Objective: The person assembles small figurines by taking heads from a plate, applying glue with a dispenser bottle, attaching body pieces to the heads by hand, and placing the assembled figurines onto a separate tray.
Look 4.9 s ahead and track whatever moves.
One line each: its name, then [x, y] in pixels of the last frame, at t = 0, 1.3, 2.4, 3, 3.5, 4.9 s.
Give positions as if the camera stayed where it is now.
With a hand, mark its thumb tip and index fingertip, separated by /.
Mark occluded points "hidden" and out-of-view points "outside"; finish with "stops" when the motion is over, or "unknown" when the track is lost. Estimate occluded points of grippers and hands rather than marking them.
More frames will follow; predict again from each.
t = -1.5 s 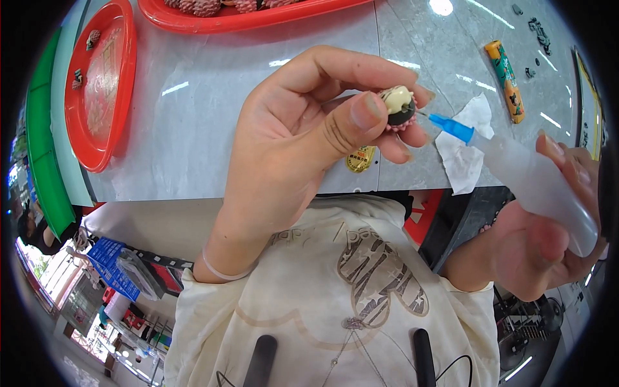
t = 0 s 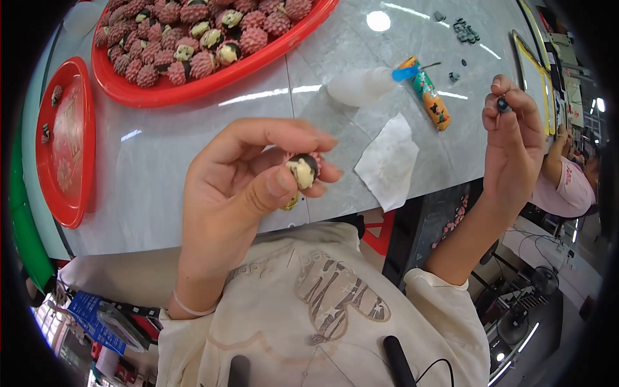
glue bottle with blue needle tip: [366, 85] [366, 85] [366, 85] [437, 155] [423, 180] [351, 82]
figurine head with pink cap: [303, 170] [347, 169] [51, 112] stops
small grey figurine body: [503, 104] [380, 166] [46, 119] stops
figurine head with pink cap: hidden hidden [174, 23] [286, 171] [288, 167] [305, 167]
left hand: [288, 174]/[303, 136] [311, 204]/[303, 148] [181, 26]/[192, 9] [269, 174]/[296, 127] [276, 169]/[299, 129] [287, 170]/[294, 146]
right hand: [506, 110]/[503, 85] [338, 183]/[351, 174] [432, 109]/[435, 84] [473, 179]/[451, 96] [462, 229]/[466, 139] [471, 46]/[468, 36]

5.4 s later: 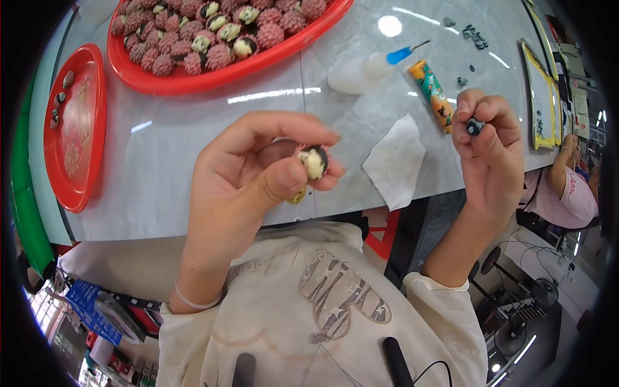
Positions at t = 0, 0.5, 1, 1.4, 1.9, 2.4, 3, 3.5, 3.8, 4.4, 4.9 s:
glue bottle with blue needle tip: [362, 73] [362, 73] [362, 73] [362, 73] [362, 73] [362, 73] [362, 73] [362, 73] [351, 91] [466, 156] [438, 149]
figurine head with pink cap: [312, 162] [316, 175] [307, 181] [310, 163] [71, 123] [70, 98] [70, 78] stops
small grey figurine body: [474, 127] [392, 156] [387, 170] [380, 168] hidden hidden [72, 85] stops
figurine head with pink cap: hidden hidden hidden hidden hidden hidden hidden hidden [258, 139] [315, 167] [310, 156]
left hand: [299, 164]/[312, 131] [316, 181]/[316, 136] [312, 193]/[313, 145] [323, 186]/[313, 141] [78, 120]/[61, 95] [89, 93]/[76, 68] outside outside [282, 156]/[259, 110] [289, 175]/[316, 125] [292, 163]/[316, 116]
right hand: [497, 136]/[479, 108] [372, 191]/[391, 144] [351, 195]/[371, 172] [340, 178]/[361, 159] [444, 207]/[427, 151] [473, 165]/[449, 146] [465, 157]/[446, 148] [470, 114]/[459, 100] [379, 105]/[383, 64] [502, 183]/[475, 106] [492, 170]/[461, 106]

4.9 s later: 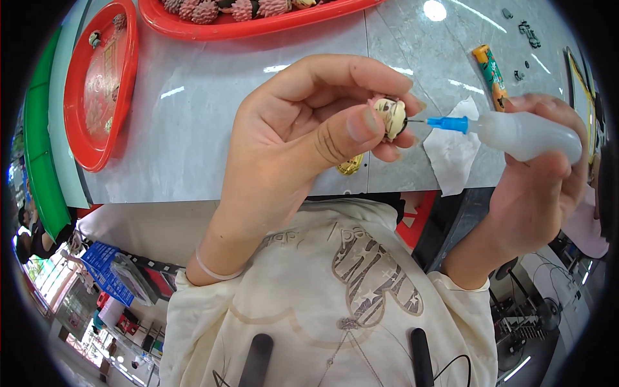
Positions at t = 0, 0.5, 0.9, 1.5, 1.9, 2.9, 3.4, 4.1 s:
glue bottle with blue needle tip: [524, 135] [527, 180] [547, 113] [458, 50] stops
figurine head with pink cap: [389, 117] [383, 117] [397, 85] [414, 113] [412, 101] [401, 129] [389, 123] [399, 148]
small grey figurine body: hidden hidden hidden hidden [549, 42] [430, 136] [407, 122] [422, 160]
left hand: [381, 117]/[391, 77] [381, 123]/[388, 83] [377, 106]/[386, 70] [383, 126]/[366, 101] [370, 124]/[374, 96] [399, 154]/[384, 99] [400, 177]/[383, 120] [406, 176]/[392, 131]
right hand: [560, 170]/[531, 98] [544, 243]/[563, 165] [554, 148]/[555, 106] [541, 64]/[544, 47] [547, 59]/[544, 43] [430, 180]/[458, 148] [412, 160]/[444, 144] [414, 189]/[451, 155]

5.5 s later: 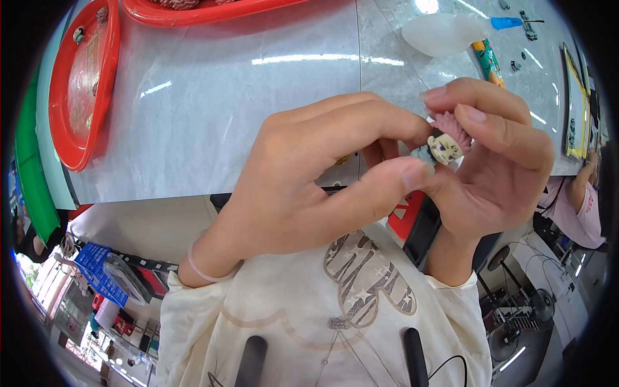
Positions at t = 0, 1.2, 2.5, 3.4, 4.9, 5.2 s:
glue bottle with blue needle tip: [446, 34] [446, 34] [551, 118] [524, 114] [447, 35] [447, 35]
figurine head with pink cap: [449, 140] hidden [61, 76] stops
small grey figurine body: [424, 156] hidden [58, 88] stops
figurine head with pink cap: hidden hidden [368, 88] [367, 94] [367, 101] [375, 106]
small grey figurine body: hidden hidden [506, 2] [506, 2] [506, 2] [518, 29]
left hand: [405, 171]/[406, 131] [88, 49]/[97, 29] [342, 79]/[369, 51] [335, 70]/[368, 57] [359, 93]/[361, 73] [361, 102]/[367, 74]
right hand: [409, 199]/[475, 111] [502, 161]/[502, 138] [565, 162]/[539, 80] [559, 150]/[522, 77] [498, 59]/[514, 33] [515, 13]/[510, 0]

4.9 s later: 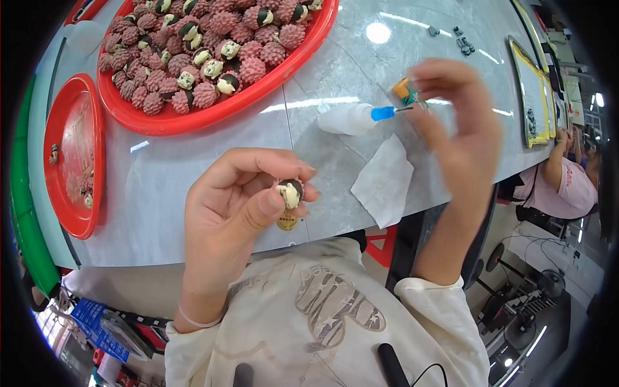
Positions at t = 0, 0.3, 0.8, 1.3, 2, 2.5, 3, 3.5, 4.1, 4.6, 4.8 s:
glue bottle with blue needle tip: [348, 118] [348, 118] [348, 118] [348, 118] [348, 118] [348, 118] [348, 118] [352, 113] [427, 141] [451, 167] [438, 170]
figurine head with pink cap: [289, 193] [296, 194] [288, 189] [291, 193] [298, 203] [75, 145] hidden hidden hidden hidden hidden
small grey figurine body: [433, 31] [442, 61] [453, 146] [349, 192] [317, 204] [82, 149] hidden hidden hidden hidden hidden
figurine head with pink cap: hidden hidden hidden hidden hidden hidden hidden [298, 151] [328, 177] [288, 187] [287, 187]
left hand: [277, 196]/[287, 166] [282, 198]/[292, 166] [275, 194]/[289, 158] [278, 205]/[295, 153] [292, 219]/[290, 171] [79, 152]/[81, 106] [190, 33]/[184, 18] [238, 115]/[240, 85] [335, 202]/[332, 160] [277, 196]/[289, 147] [270, 201]/[297, 149]
right hand: [420, 102]/[432, 71] [445, 37]/[439, 24] [478, 143]/[453, 116] [366, 204]/[363, 158] [318, 216]/[335, 195] [421, 244]/[417, 181] [452, 146]/[446, 127] [354, 130]/[354, 97] [443, 136]/[431, 88] [467, 192]/[460, 122] [484, 197]/[459, 120]

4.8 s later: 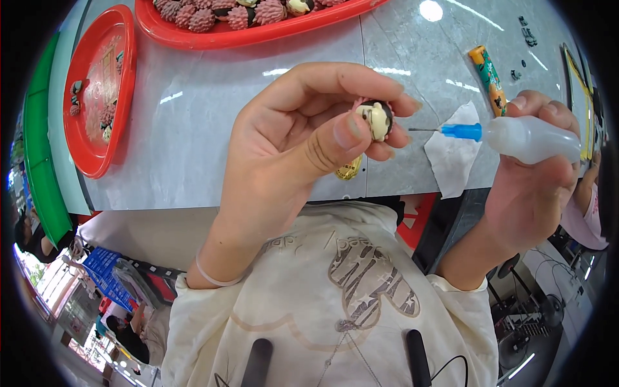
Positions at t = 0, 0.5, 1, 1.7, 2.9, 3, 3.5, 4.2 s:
glue bottle with blue needle tip: [529, 139] [518, 163] [555, 143] [472, 59] stops
figurine head with pink cap: [374, 119] [374, 120] [378, 116] [377, 127] [391, 133] [393, 133] [390, 137] [396, 138]
small grey figurine body: [516, 74] [516, 74] [516, 74] [516, 74] [495, 148] [467, 151] [427, 143] [423, 144]
left hand: [362, 125]/[382, 81] [364, 120]/[384, 84] [371, 119]/[387, 80] [370, 125]/[373, 100] [389, 136]/[388, 99] [391, 136]/[390, 96] [395, 145]/[381, 95] [399, 152]/[382, 110]
right hand: [560, 181]/[538, 99] [546, 217]/[549, 135] [567, 186]/[565, 115] [538, 85]/[540, 66] [513, 170]/[510, 137] [485, 169]/[480, 135] [439, 163]/[451, 123] [425, 156]/[439, 138]

